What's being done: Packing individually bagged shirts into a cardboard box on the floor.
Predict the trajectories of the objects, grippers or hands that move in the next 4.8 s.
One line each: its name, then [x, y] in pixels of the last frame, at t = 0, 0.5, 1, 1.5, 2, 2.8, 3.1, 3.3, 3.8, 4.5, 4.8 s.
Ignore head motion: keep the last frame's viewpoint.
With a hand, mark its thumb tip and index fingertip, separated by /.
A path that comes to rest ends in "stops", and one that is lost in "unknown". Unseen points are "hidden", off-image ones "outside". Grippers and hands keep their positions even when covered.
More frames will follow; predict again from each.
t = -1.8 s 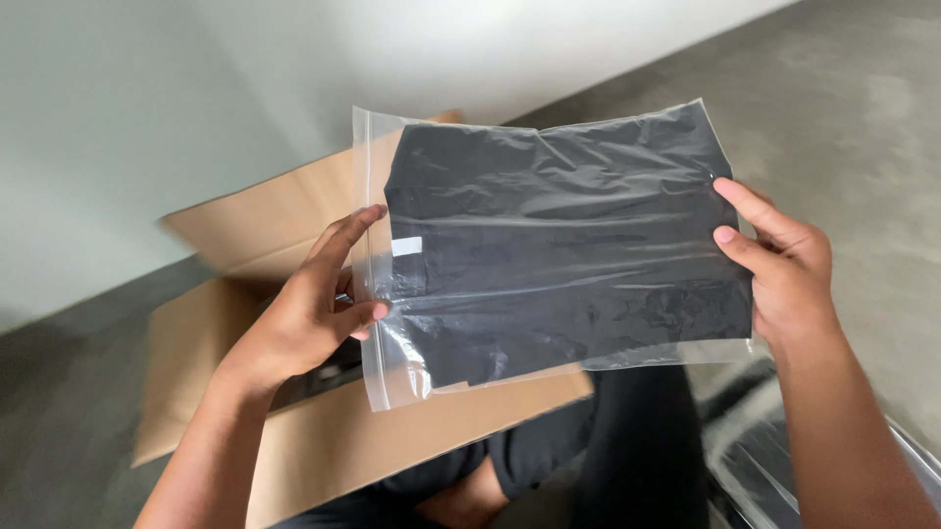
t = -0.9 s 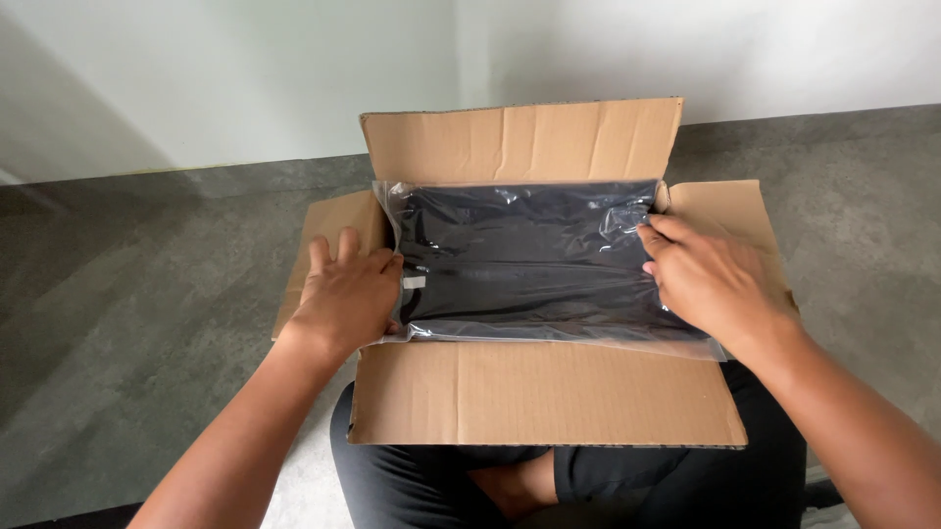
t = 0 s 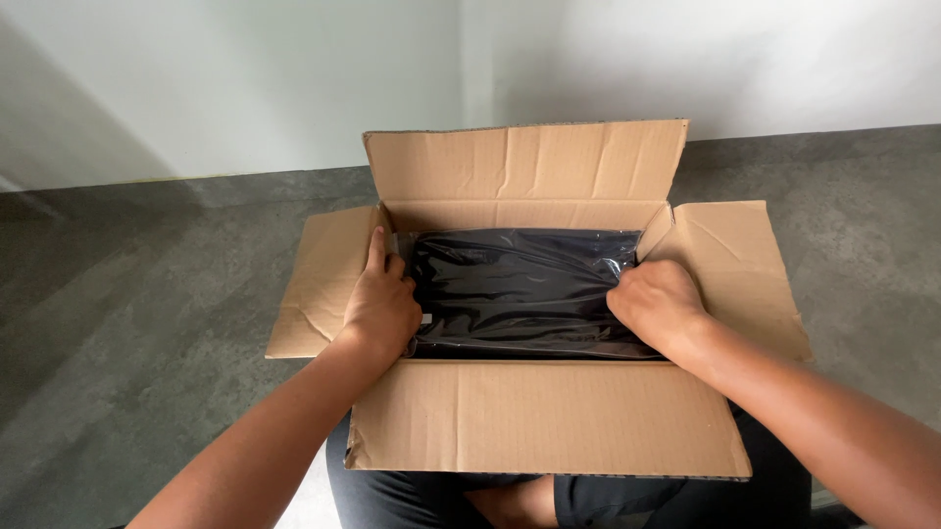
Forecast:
left hand: [387, 320]/[393, 304] [451, 353]/[452, 354] [435, 338]/[464, 262] [417, 342]/[468, 266] [454, 308]/[435, 305] [463, 289]/[485, 273] [487, 280]/[503, 278] [599, 280]/[596, 269] outside outside outside
right hand: [641, 293]/[634, 303] [602, 360]/[582, 353] [617, 342]/[580, 262] [630, 316]/[569, 272] [606, 329]/[597, 315] [684, 315]/[673, 299] [851, 413]/[854, 397] outside outside outside outside

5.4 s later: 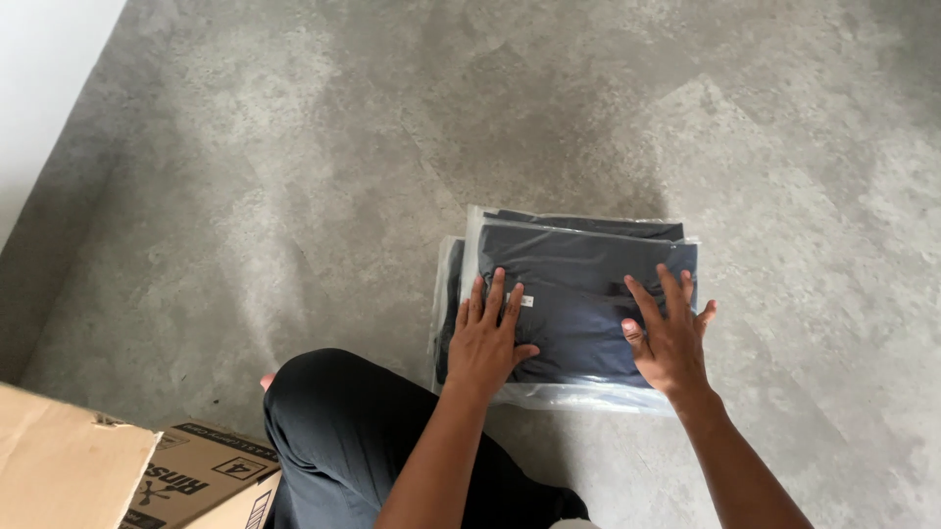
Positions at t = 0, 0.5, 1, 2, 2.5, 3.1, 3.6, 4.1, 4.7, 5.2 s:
navy shirt in clear plastic bag: [584, 312] [584, 312] [583, 311] [602, 320] [542, 294] [52, 514] outside outside outside outside
left hand: [538, 348]/[520, 284] [497, 305]/[494, 294] [465, 305]/[463, 305] [480, 326]/[486, 284] [378, 328]/[392, 250] outside outside outside outside outside
right hand: [623, 319]/[627, 282] [634, 314]/[652, 279] [691, 319]/[703, 318] [704, 323]/[708, 293] [673, 289]/[677, 248] [247, 337]/[208, 279] outside outside outside outside

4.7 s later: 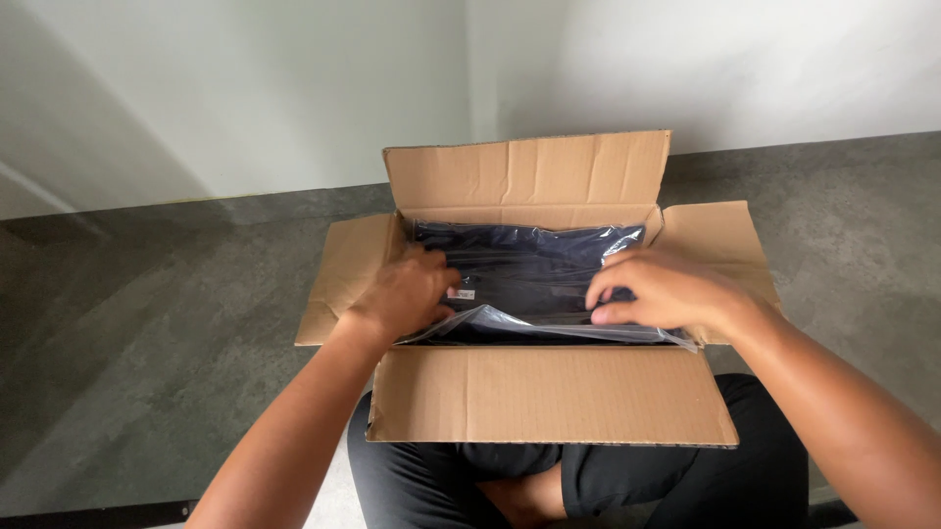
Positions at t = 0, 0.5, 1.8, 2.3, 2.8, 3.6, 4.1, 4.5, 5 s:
navy shirt in clear plastic bag: [529, 284] [528, 279] [523, 281] [512, 277] [639, 279] stops
left hand: [448, 316]/[450, 290] [430, 310]/[460, 259] [461, 274]/[471, 269] [451, 284]/[459, 258] [654, 262]/[648, 251] outside/[853, 522] outside outside outside
right hand: [596, 317]/[593, 310] [584, 323]/[557, 256] [569, 323]/[551, 301] [616, 297]/[599, 270] [729, 304]/[720, 303] outside outside outside outside

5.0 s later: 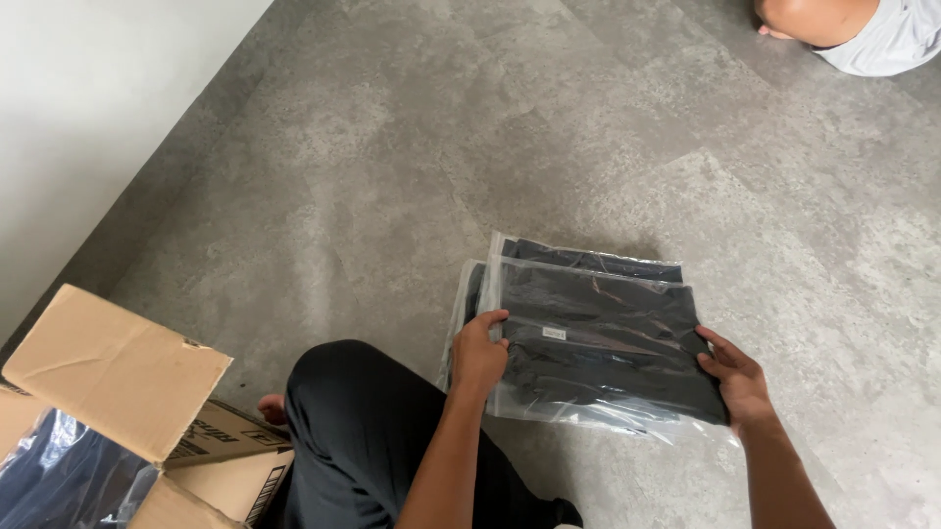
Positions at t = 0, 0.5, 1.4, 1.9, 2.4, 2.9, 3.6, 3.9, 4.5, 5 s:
black shirt in clear plastic bag: [606, 344] [579, 310] outside outside outside outside outside outside outside outside
left hand: [498, 342]/[503, 314] [461, 318]/[460, 277] outside outside outside outside outside outside outside outside
right hand: [693, 359]/[697, 327] [693, 305]/[692, 270] outside outside outside outside outside outside outside outside

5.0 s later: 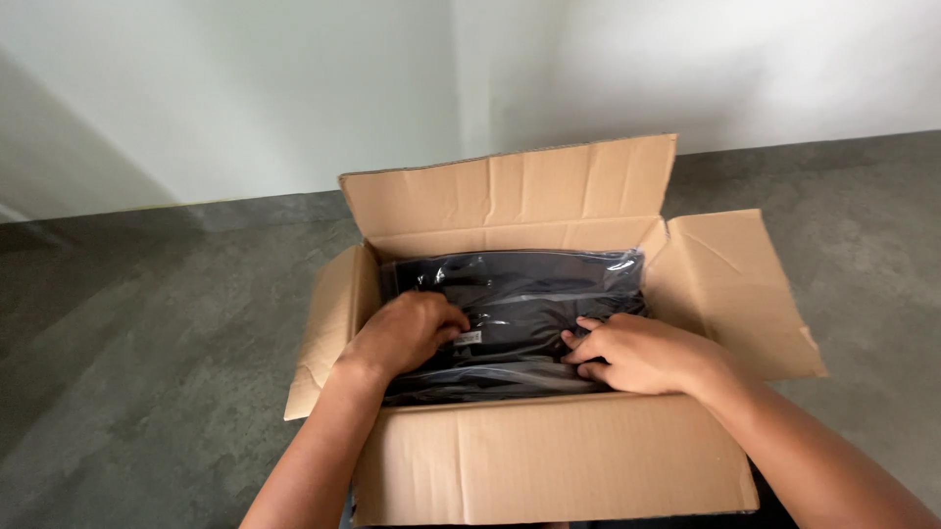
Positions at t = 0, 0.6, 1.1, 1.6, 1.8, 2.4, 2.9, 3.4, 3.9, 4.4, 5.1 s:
black shirt in clear plastic bag: [518, 323] [526, 320] [863, 414] stops
navy shirt in clear plastic bag: hidden hidden outside outside outside outside outside outside outside outside [864, 417]
left hand: [456, 331]/[463, 325] [464, 322]/[477, 317] [788, 399]/[794, 376] outside outside outside outside outside outside outside [701, 384]/[757, 275]
right hand: [582, 370]/[572, 374] [655, 390]/[645, 380] [858, 493]/[838, 474] outside outside outside outside outside outside outside outside

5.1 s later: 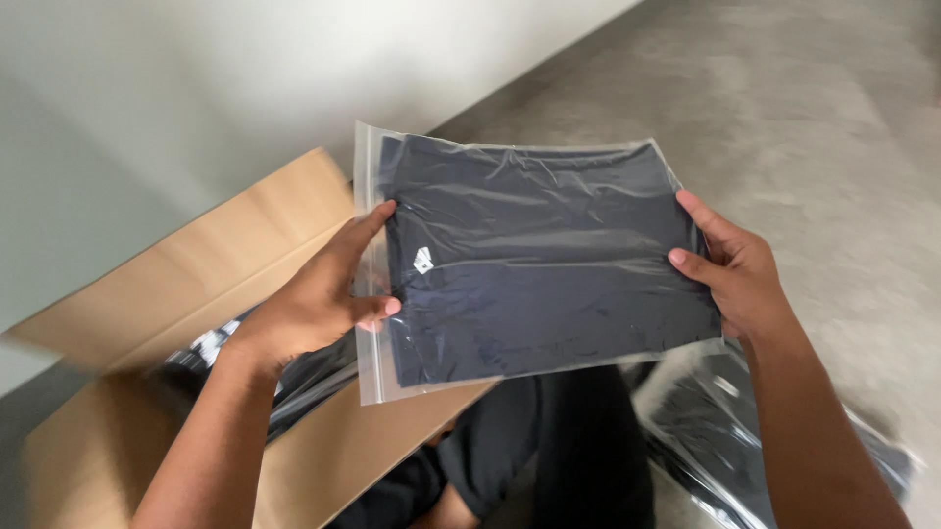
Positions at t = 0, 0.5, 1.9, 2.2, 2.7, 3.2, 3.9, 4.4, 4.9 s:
navy shirt in clear plastic bag: [544, 262] [232, 332] [254, 345] [196, 356] [224, 339] [248, 347] [236, 346] stops
left hand: [391, 310]/[390, 210] [131, 473]/[58, 393] [149, 431]/[161, 429] [180, 446]/[187, 443] [207, 423]/[199, 354] [239, 432]/[210, 345] [193, 379]/[204, 359] [195, 378]/[206, 349] [434, 251]/[435, 234]
right hand: [677, 262]/[684, 202] [342, 268]/[309, 208] [372, 285]/[377, 285] [311, 354]/[314, 357] [324, 341]/[272, 296] [353, 357]/[289, 298] [318, 347]/[300, 319] [306, 322]/[302, 304] [449, 233]/[442, 218]

